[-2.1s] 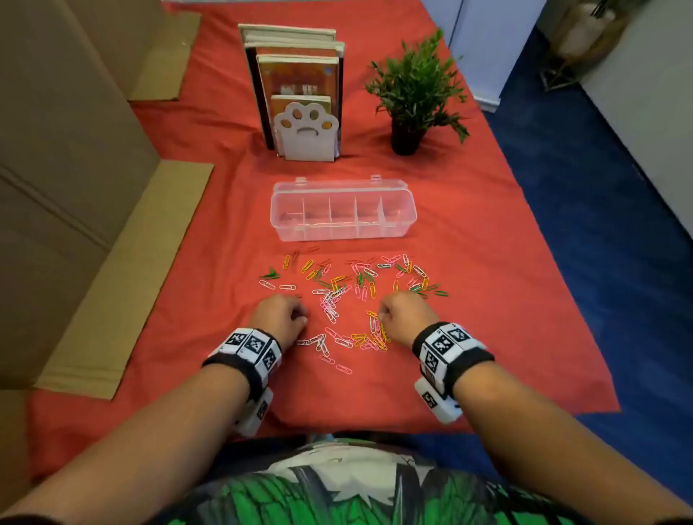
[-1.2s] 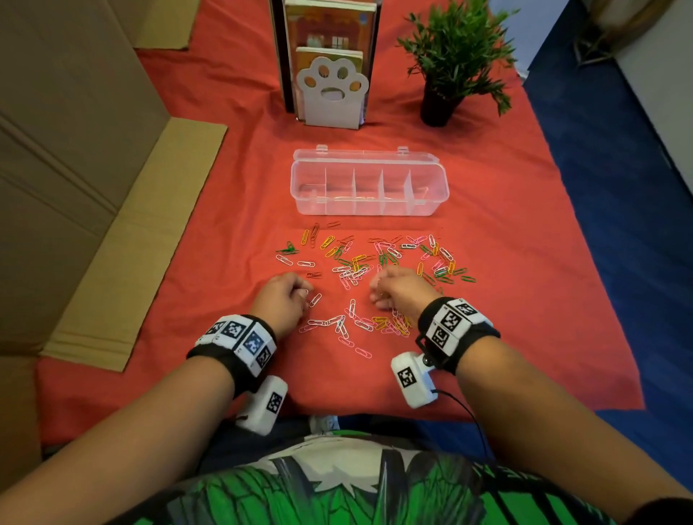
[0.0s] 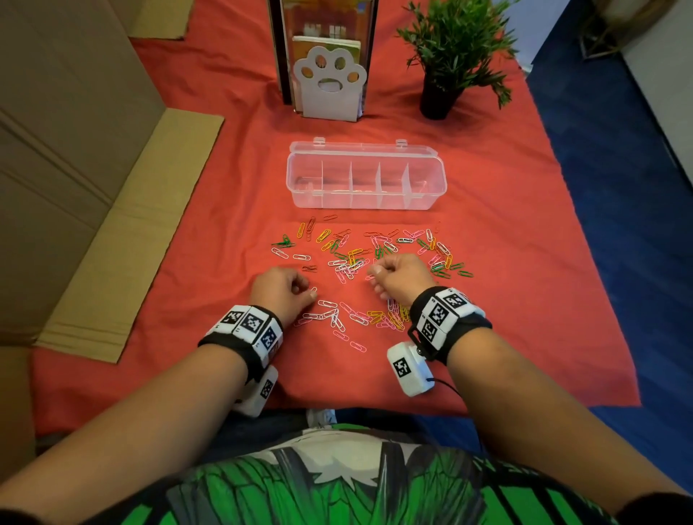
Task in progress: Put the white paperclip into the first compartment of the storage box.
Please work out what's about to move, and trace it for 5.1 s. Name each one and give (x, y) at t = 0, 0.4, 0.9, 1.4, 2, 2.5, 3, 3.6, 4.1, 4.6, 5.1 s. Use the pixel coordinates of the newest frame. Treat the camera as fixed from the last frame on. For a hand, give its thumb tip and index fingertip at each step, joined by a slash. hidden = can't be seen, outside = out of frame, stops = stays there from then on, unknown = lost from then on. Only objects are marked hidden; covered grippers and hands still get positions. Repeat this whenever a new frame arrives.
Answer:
bunch of white paperclips: (313, 291) (314, 288) (295, 300) (301, 294) (308, 288) (305, 296) (306, 291) (308, 285) (305, 299) (269, 294) (265, 288)
bunch of white paperclips: hidden hidden hidden hidden (365, 282) (378, 279) (391, 277) (389, 285) (388, 293) hidden hidden
left hand: (315, 292)/(308, 289) (311, 291)/(311, 291) (300, 284)/(306, 283) (316, 313)/(309, 315) (306, 290)/(301, 296) (314, 275)/(319, 276) (325, 300)/(317, 298) (325, 285)/(325, 294) (317, 285)/(318, 289) (254, 277)/(267, 285) (269, 287)/(271, 293)
right hand: (375, 267)/(368, 274) (385, 269)/(371, 262) (372, 284)/(368, 288) (353, 300)/(359, 296) (366, 286)/(362, 281) (374, 300)/(383, 292) (382, 284)/(377, 275) (365, 308)/(360, 292) (380, 272)/(379, 283) (304, 281)/(302, 285) (307, 255)/(302, 247)

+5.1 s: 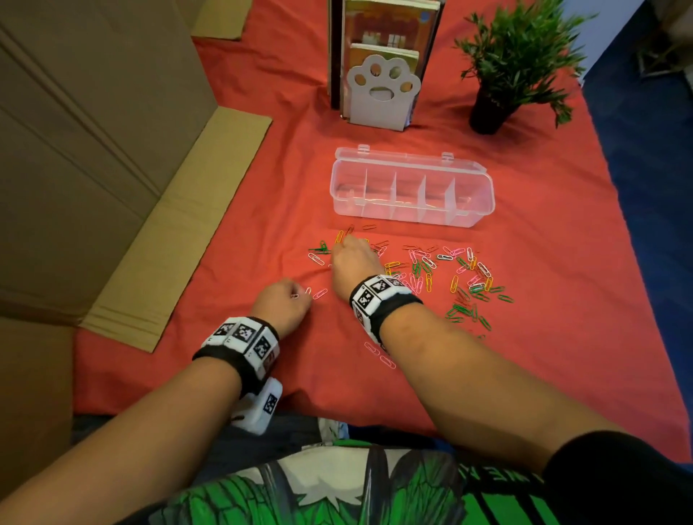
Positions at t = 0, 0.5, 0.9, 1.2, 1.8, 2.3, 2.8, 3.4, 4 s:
bunch of white paperclips: (299, 292) hidden hidden hidden (298, 275) (349, 231) (350, 196) stops
bunch of white paperclips: hidden hidden hidden hidden hidden (421, 253) (408, 211) hidden hidden
left hand: (304, 293)/(305, 299) (321, 245)/(319, 263) (319, 270)/(310, 267) (318, 279)/(311, 281) (308, 273)/(311, 272) (356, 216)/(369, 212) (337, 182)/(342, 171) (350, 262)/(353, 260) (372, 278)/(367, 274)
right hand: (344, 264)/(339, 255) (337, 266)/(340, 257) (361, 280)/(356, 266) (384, 271)/(381, 267) (349, 275)/(345, 267) (423, 238)/(412, 233) (409, 201)/(396, 188) (413, 212)/(392, 212) (404, 289)/(402, 286)

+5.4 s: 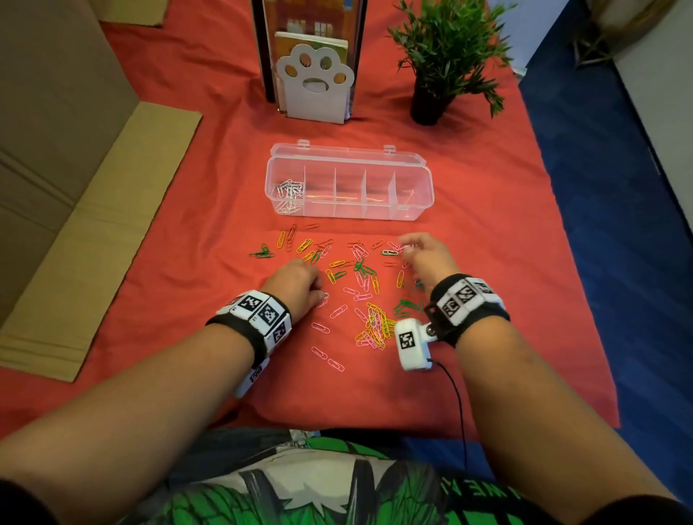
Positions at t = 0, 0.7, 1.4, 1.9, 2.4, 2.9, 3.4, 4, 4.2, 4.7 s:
bunch of white paperclips: (405, 249) (398, 246) (427, 259) (446, 260) hidden hidden hidden hidden hidden hidden
left hand: (323, 289)/(318, 285) (323, 253)/(332, 252) (415, 246)/(422, 245) (390, 250)/(389, 251) (417, 268)/(418, 276) (412, 285)/(402, 285) (365, 286)/(361, 288) (371, 307)/(363, 297) (370, 316)/(361, 302) (361, 315)/(358, 307)
right hand: (407, 253)/(398, 245) (399, 245)/(396, 243) (434, 263)/(434, 255) (445, 270)/(443, 256) (448, 291)/(438, 291) (447, 290)/(439, 292) (409, 296)/(397, 298) (392, 299)/(391, 296) (406, 305)/(396, 298) (386, 300)/(386, 292)

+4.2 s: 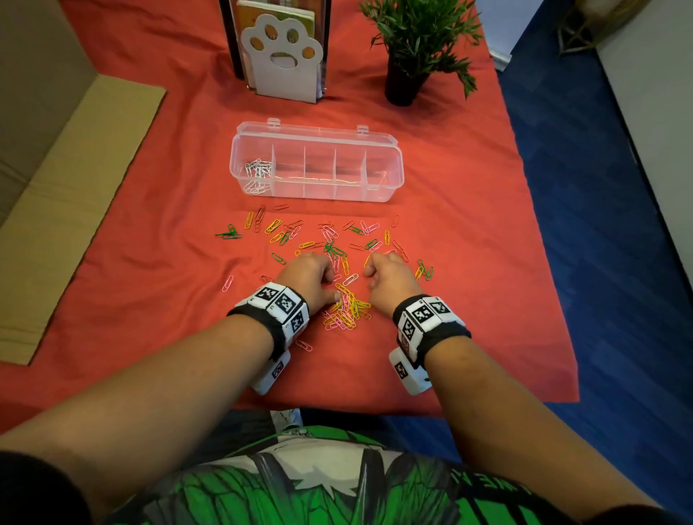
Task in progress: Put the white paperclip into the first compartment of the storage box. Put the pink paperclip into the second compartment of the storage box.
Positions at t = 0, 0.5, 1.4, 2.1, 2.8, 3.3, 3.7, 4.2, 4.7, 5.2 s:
bunch of white paperclips: hidden hidden (256, 203) (248, 170) hidden hidden hidden hidden hidden hidden
bunch of white paperclips: hidden hidden (356, 235) (291, 145) hidden hidden hidden hidden hidden hidden
left hand: (339, 297)/(330, 283) (329, 295)/(326, 288) (254, 192)/(269, 188) (214, 206)/(223, 200) (278, 297)/(283, 291) (290, 311)/(298, 305) (251, 283)/(262, 276) (269, 288)/(268, 281) (276, 289)/(280, 280) (263, 275)/(277, 273)
right hand: (375, 286)/(365, 280) (355, 281)/(355, 273) (349, 223)/(338, 215) (289, 156)/(271, 148) (335, 271)/(328, 276) (326, 311)/(319, 298) (328, 307)/(324, 291) (324, 304)/(321, 288) (314, 294)/(305, 282) (322, 277)/(311, 278)

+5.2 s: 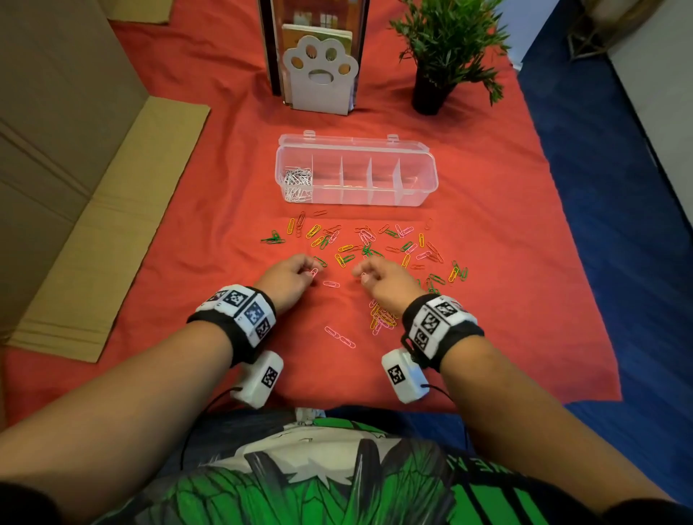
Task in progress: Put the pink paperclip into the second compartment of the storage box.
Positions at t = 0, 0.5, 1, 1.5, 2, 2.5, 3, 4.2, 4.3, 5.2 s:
bunch of pink paperclips: (313, 272) (322, 278) (332, 283) (326, 307) (328, 313) (331, 318) hidden hidden hidden hidden
left hand: (308, 277)/(322, 275) (335, 281)/(334, 275) (326, 282)/(330, 278) (329, 295)/(336, 295) (333, 334)/(331, 329) (331, 313)/(341, 308) (350, 342)/(347, 339) (285, 259)/(287, 268) (279, 269)/(277, 272) (288, 263)/(300, 258)
right hand: (365, 278)/(354, 279) (385, 312)/(380, 304) (389, 307)/(378, 295) (374, 298)/(380, 285) (376, 318)/(368, 302) (371, 306)/(369, 292) (380, 312)/(376, 297) (386, 260)/(382, 256) (389, 255)/(382, 254) (373, 291)/(366, 274)

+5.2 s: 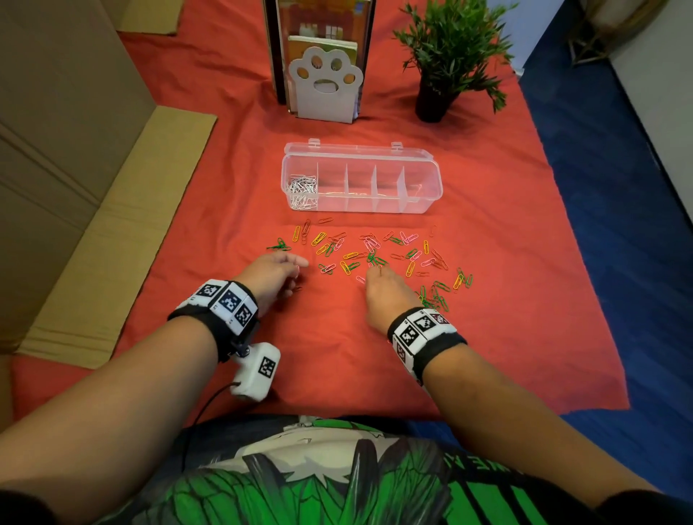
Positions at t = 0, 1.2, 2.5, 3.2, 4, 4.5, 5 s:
bunch of pink paperclips: hidden hidden (344, 284) (349, 282) (355, 279) (325, 229) (335, 187)
bunch of pink paperclips: hidden hidden hidden hidden (392, 281) (384, 238) hidden
left hand: (293, 271)/(306, 266) (327, 265)/(324, 266) (346, 278)/(351, 281) (372, 294)/(374, 288) (350, 277)/(354, 291) (328, 214)/(344, 213) (310, 187)/(321, 178)
right hand: (378, 298)/(371, 281) (381, 274)/(384, 259) (390, 289)/(384, 274) (412, 282)/(404, 276) (400, 284)/(401, 290) (387, 242)/(388, 245) (378, 193)/(381, 196)

